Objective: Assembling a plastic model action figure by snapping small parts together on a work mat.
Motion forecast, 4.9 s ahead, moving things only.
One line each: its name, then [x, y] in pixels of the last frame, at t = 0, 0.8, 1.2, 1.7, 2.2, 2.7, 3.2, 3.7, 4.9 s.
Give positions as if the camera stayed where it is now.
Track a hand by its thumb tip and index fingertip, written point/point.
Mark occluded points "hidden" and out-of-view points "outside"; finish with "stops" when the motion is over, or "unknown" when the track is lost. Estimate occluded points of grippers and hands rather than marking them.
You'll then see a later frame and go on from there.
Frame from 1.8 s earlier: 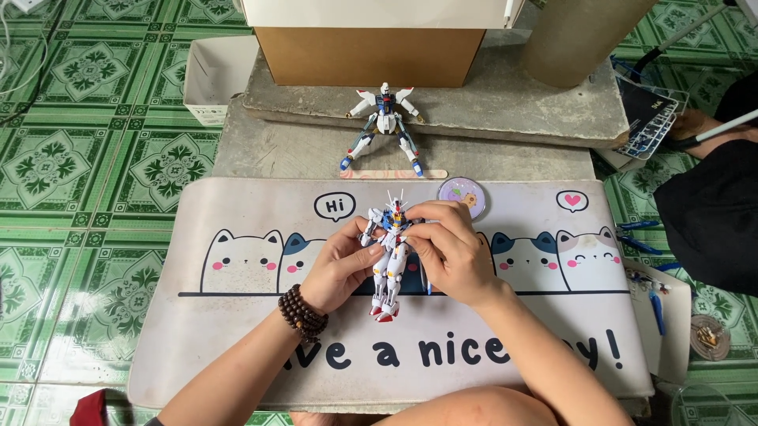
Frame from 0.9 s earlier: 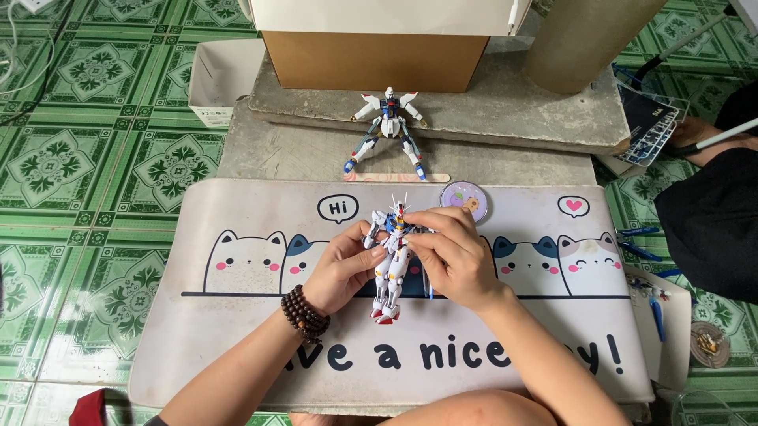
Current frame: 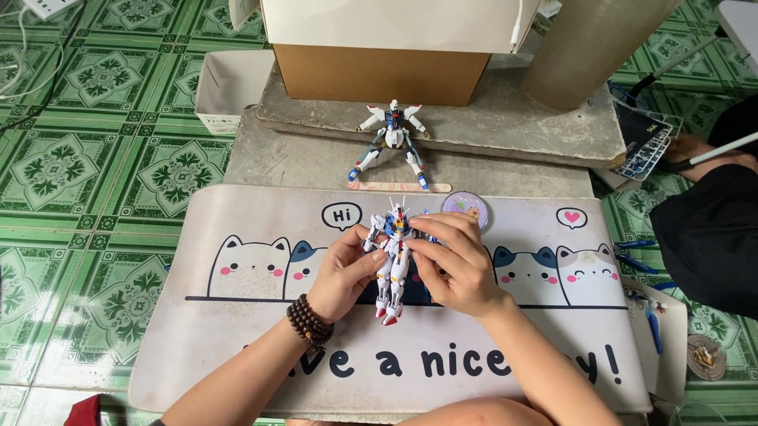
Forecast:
white and blue robot figure with shield: [392, 256] [389, 239] [388, 235] [390, 226] [388, 233] [414, 217] [412, 218] [403, 221] [392, 227]
left hand: [380, 254]/[380, 245] [376, 252]/[368, 239] [371, 253]/[355, 237] [380, 247]/[376, 237] [384, 252]/[380, 245] [367, 248]/[385, 229] [363, 231]/[373, 236] [366, 234]/[372, 223] [378, 243]/[382, 243]
right hand: [418, 249]/[410, 240] [392, 267]/[399, 221] [401, 265]/[398, 219] [398, 258]/[402, 222] [396, 260]/[400, 226] [414, 237]/[421, 208] [414, 240]/[426, 206] [405, 247]/[413, 211] [391, 258]/[402, 221]

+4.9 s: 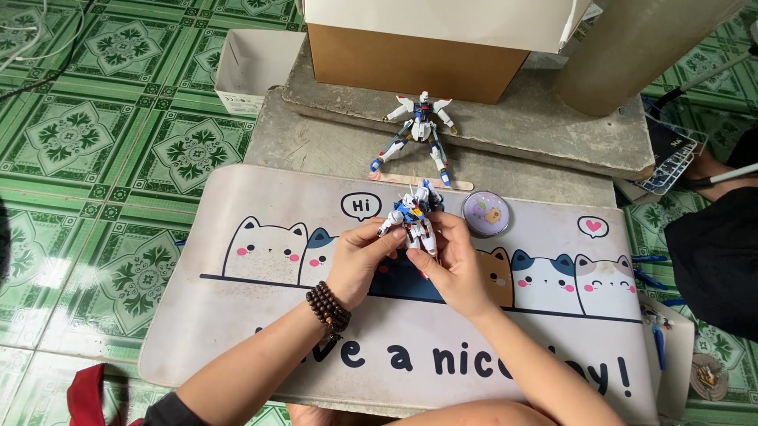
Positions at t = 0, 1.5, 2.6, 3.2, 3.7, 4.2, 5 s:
left hand: [400, 236]/[404, 237] [403, 244]/[408, 231] [402, 241]/[404, 229] [404, 248]/[397, 245] stops
right hand: [413, 253]/[427, 217] [418, 257]/[428, 219] [421, 257]/[426, 222] [422, 258]/[430, 227] stops

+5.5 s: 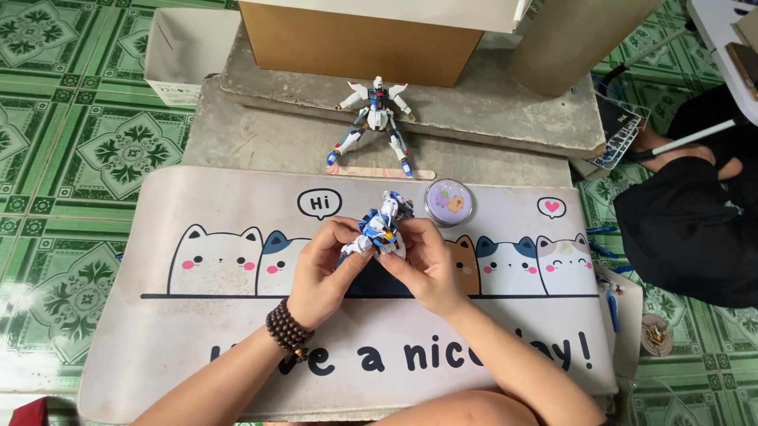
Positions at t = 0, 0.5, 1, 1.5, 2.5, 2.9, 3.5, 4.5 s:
white and blue robot figure with shield: [381, 228] [379, 229] [381, 228] [384, 227] [384, 229] [385, 229] [415, 199] [430, 181]
left hand: [368, 254]/[360, 249] [366, 252]/[357, 249] [370, 253]/[368, 240] [368, 251]/[367, 246] [370, 253]/[370, 249] [371, 253]/[372, 247] [380, 313]/[392, 280] [413, 390]/[425, 353]
right hand: [386, 258]/[393, 229] [385, 257]/[392, 228] [386, 257]/[393, 227] [387, 257]/[394, 228] [388, 258]/[394, 228] [388, 258]/[395, 229] [409, 231]/[422, 203] [420, 215]/[439, 185]

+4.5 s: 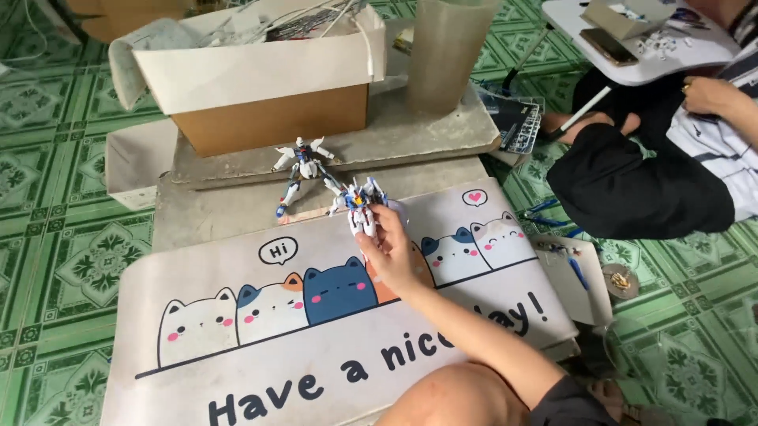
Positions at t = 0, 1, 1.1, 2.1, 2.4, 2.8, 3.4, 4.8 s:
white and blue robot figure with shield: [360, 209] [333, 246] [327, 247] [332, 249] [329, 251] [331, 256] [329, 262] [330, 265]
left hand: [379, 379]/[374, 342] [302, 255]/[268, 224] [319, 244]/[301, 222] [310, 247]/[308, 229] [302, 245]/[308, 234] [312, 247]/[316, 235] [312, 249]/[314, 233] [325, 263]/[314, 244]
right hand: [359, 239]/[369, 211] [347, 265]/[356, 209] [346, 266]/[354, 208] [357, 240]/[350, 227] [359, 240]/[352, 232] [360, 253]/[356, 238] [350, 264]/[346, 230] [329, 317]/[342, 224]

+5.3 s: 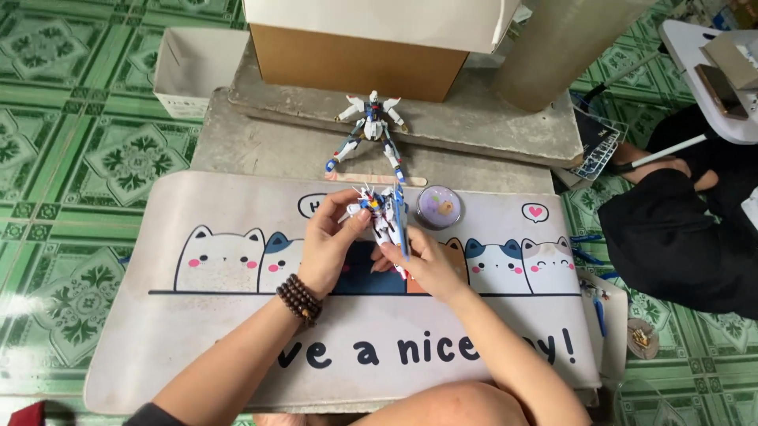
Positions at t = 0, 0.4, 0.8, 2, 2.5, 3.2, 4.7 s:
white and blue robot figure with shield: [386, 221] [392, 216] [389, 224] [376, 234] [382, 224] [400, 212] [395, 208]
left hand: [363, 217]/[361, 198] [364, 217]/[367, 211] [360, 216]/[370, 230] [362, 221]/[372, 205] [361, 218]/[369, 199] [391, 246]/[386, 211] [376, 239]/[375, 208]
right hand: [384, 247]/[379, 235] [392, 241]/[390, 231] [395, 248]/[392, 229] [386, 260]/[382, 250] [386, 246]/[375, 239] [396, 230]/[392, 203] [387, 236]/[395, 226]

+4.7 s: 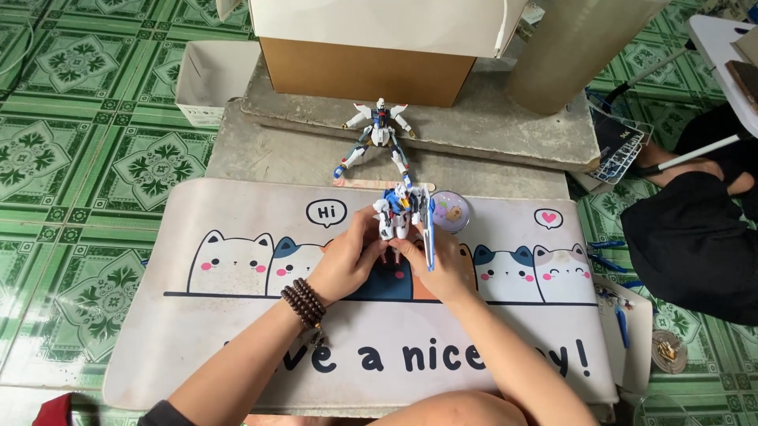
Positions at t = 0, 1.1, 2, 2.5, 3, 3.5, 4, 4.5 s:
white and blue robot figure with shield: [402, 213] [402, 220] [407, 212] [400, 217] [389, 226] [395, 223] [425, 198] [425, 201]
left hand: [382, 244]/[382, 213] [378, 247]/[380, 236] [377, 244]/[382, 230] [387, 246]/[382, 209] [388, 248]/[379, 220] [383, 243]/[378, 219] [389, 310]/[397, 290] [410, 326]/[407, 316]
right hand: [393, 241]/[402, 231] [403, 244]/[403, 238] [407, 235]/[412, 228] [403, 242]/[405, 237] [401, 248]/[399, 236] [396, 245]/[399, 236] [415, 231]/[432, 205] [417, 232]/[430, 205]

